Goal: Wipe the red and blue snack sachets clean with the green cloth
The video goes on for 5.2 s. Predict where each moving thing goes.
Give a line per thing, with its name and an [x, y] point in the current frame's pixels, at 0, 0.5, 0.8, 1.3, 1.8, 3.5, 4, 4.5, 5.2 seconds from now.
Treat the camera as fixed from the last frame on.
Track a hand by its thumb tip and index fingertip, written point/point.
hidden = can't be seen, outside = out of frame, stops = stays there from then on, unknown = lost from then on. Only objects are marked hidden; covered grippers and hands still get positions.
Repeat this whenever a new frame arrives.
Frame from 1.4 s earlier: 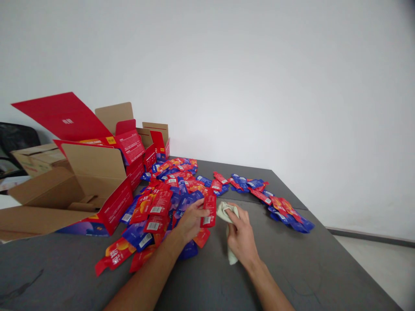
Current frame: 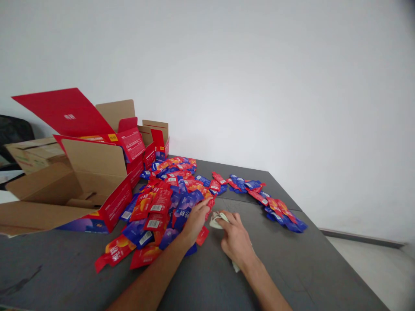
light green cloth: [222, 226] [242, 239] [246, 246] [261, 255] stops
red snack sachet: [209, 206] [171, 189] [164, 193] [171, 195] stops
bunch of red and blue snack sachets: [266, 200] [266, 200] [266, 200] [266, 200] [272, 188] [271, 207] [266, 207] [256, 213] [242, 217]
left hand: [257, 210]/[259, 203] [224, 200]/[229, 189] [221, 201]/[220, 194] [270, 207]/[269, 198] [282, 184]/[276, 178] [292, 215]/[283, 203] [296, 214]/[284, 206] [287, 223]/[279, 214] [272, 229]/[275, 227]
right hand: [277, 239]/[258, 222] [297, 252]/[286, 238] [300, 254]/[295, 242] [281, 229]/[277, 221] [289, 190]/[289, 185] [314, 200]/[313, 197] [322, 209]/[323, 208] [313, 218]/[314, 217] [296, 236]/[297, 225]

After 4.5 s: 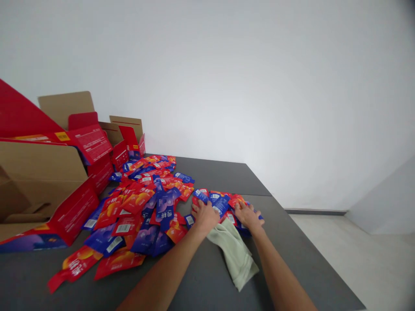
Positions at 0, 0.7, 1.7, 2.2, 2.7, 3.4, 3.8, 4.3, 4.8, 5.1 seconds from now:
light green cloth: [233, 251] [233, 251] [213, 231] [195, 207] [204, 211] [202, 215] [192, 219] [205, 211] [205, 230] [209, 230]
red snack sachet: hidden [187, 211] hidden [180, 206] [187, 209] [180, 198] [180, 207] [187, 211] [162, 186] [139, 193]
bunch of red and blue snack sachets: [227, 208] [208, 213] [221, 211] stops
left hand: [261, 213]/[254, 206] [246, 221]/[249, 218] unknown
right hand: [284, 205]/[286, 204] [266, 224]/[268, 214] [256, 212]/[256, 212] [237, 205]/[236, 190] [250, 207]/[241, 194] [248, 209]/[241, 196] [237, 214]/[231, 201] [252, 212]/[242, 196] [249, 218]/[237, 206] [255, 213]/[245, 202]

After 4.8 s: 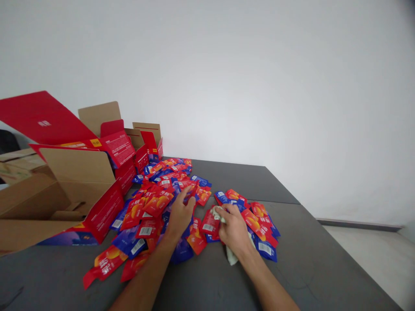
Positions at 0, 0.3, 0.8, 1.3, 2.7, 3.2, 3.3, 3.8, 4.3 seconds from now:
light green cloth: [226, 235] [229, 235] [230, 236] [225, 224] [220, 225] [213, 225] [211, 226] [219, 223] [225, 233]
red snack sachet: [188, 190] [167, 196] [169, 203] stops
red snack sachet: [211, 223] [211, 223] [213, 216] hidden [202, 211] [206, 220] [204, 216] [207, 220] [185, 190]
left hand: [237, 199]/[237, 188] [221, 200]/[223, 194] [265, 226]/[261, 218] unknown
right hand: [273, 227]/[259, 212] [279, 221]/[267, 209] [278, 221]/[268, 209] [275, 216]/[267, 203] [268, 220]/[261, 206] [263, 222]/[256, 207] [260, 226]/[251, 212] [269, 221]/[261, 204] [272, 219]/[263, 207]

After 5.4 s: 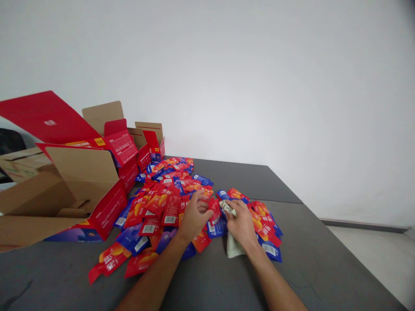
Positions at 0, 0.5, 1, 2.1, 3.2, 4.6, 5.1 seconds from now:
light green cloth: [231, 232] [216, 224] [217, 226] [211, 227] [237, 233] [226, 214] [212, 225]
red snack sachet: [213, 210] [202, 218] [205, 227] hidden [182, 193] [170, 221] [170, 221]
blue snack sachet: [218, 227] [218, 227] [218, 227] [218, 227] [218, 227] [215, 219] [210, 212]
left hand: [256, 213]/[253, 195] [245, 198]/[244, 195] [253, 202]/[259, 205] unknown
right hand: [274, 213]/[269, 204] [266, 224]/[256, 208] [267, 227]/[253, 209] [260, 226]/[251, 212] [283, 217]/[273, 206] [276, 215]/[267, 201] [266, 231]/[250, 215]

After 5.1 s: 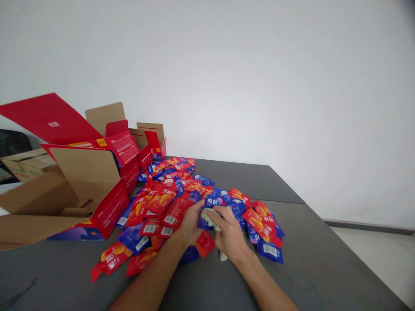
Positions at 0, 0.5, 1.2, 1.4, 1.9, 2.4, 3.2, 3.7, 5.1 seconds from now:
light green cloth: [213, 225] [227, 215] [210, 227] [218, 224] [214, 226] [236, 231] [238, 231] [231, 214] [218, 220]
blue snack sachet: [210, 212] [209, 215] [204, 206] [210, 220] [205, 205] [179, 196] [179, 201] stops
blue snack sachet: hidden hidden hidden hidden hidden [223, 215] [225, 217] [217, 215] [209, 210]
left hand: [253, 203]/[259, 208] [252, 208]/[262, 210] [249, 205]/[249, 194] [257, 214]/[261, 201] [253, 210]/[253, 194] [225, 201]/[226, 191] [272, 230]/[270, 222] [263, 220]/[267, 205] [252, 203]/[258, 202]
right hand: [267, 231]/[250, 215] [279, 213]/[271, 199] [264, 230]/[248, 219] [271, 225]/[255, 212] [270, 232]/[250, 219] [285, 216]/[276, 203] [288, 215]/[281, 202] [282, 212]/[273, 197] [270, 221]/[259, 207]

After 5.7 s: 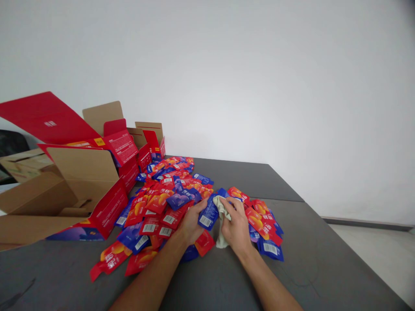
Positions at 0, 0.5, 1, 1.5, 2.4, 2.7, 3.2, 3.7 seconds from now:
light green cloth: [222, 218] [213, 223] [228, 233] [234, 237] [249, 235] [230, 219] [211, 221] [224, 216]
blue snack sachet: [211, 211] [208, 209] [186, 188] [187, 196] stops
blue snack sachet: hidden hidden [220, 212] [220, 212] [227, 213] [215, 209] [208, 210] [212, 223]
left hand: [253, 204]/[258, 202] [250, 205]/[257, 199] [234, 200]/[236, 192] [245, 205]/[246, 202] [276, 212]/[274, 209] [264, 214]/[265, 203] [250, 199]/[259, 201] [257, 206]/[265, 207]
right hand: [274, 217]/[264, 201] [265, 229]/[249, 215] [276, 219]/[266, 206] [279, 214]/[272, 205] [298, 215]/[290, 206] [281, 209]/[271, 197] [266, 230]/[246, 213] [275, 219]/[264, 202]

